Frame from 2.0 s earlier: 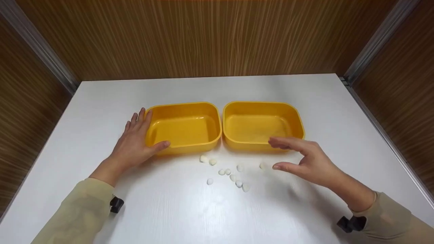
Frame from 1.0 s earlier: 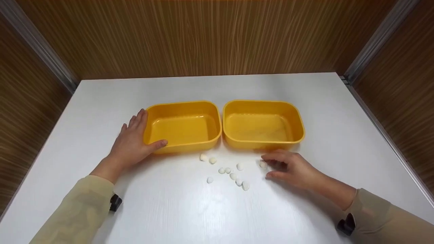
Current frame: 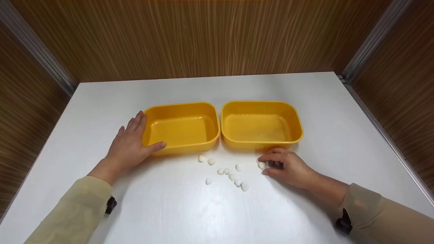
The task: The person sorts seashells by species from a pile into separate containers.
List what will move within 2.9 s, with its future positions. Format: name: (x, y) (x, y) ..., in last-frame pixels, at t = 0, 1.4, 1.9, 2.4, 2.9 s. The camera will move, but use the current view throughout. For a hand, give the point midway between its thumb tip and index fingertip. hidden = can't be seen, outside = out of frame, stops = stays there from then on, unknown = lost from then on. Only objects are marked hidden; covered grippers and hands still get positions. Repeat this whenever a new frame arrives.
small white seashell: (261, 165) (260, 165) (212, 133) (188, 122) (184, 120)
right hand: (265, 165) (263, 165) (214, 132) (190, 122) (186, 119)

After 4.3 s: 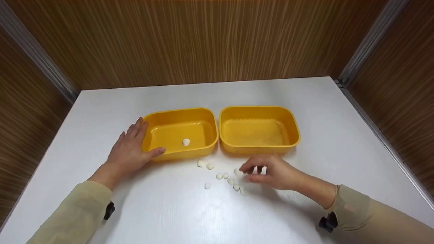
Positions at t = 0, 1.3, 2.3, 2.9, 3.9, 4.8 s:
small white seashell: (243, 191) (243, 190) (243, 191) (243, 190) (245, 190) (239, 181)
right hand: (247, 174) (246, 190) (245, 190) (247, 190) (247, 189) (242, 179)

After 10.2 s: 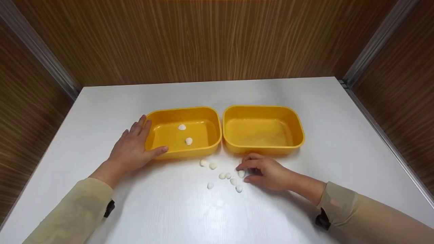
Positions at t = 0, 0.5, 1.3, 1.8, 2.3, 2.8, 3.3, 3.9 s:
small white seashell: (241, 174) (242, 174) (243, 175) (244, 176) (248, 176) (237, 167) (209, 134) (193, 124)
right hand: (244, 174) (245, 175) (246, 176) (246, 175) (252, 175) (241, 166) (213, 133) (196, 123)

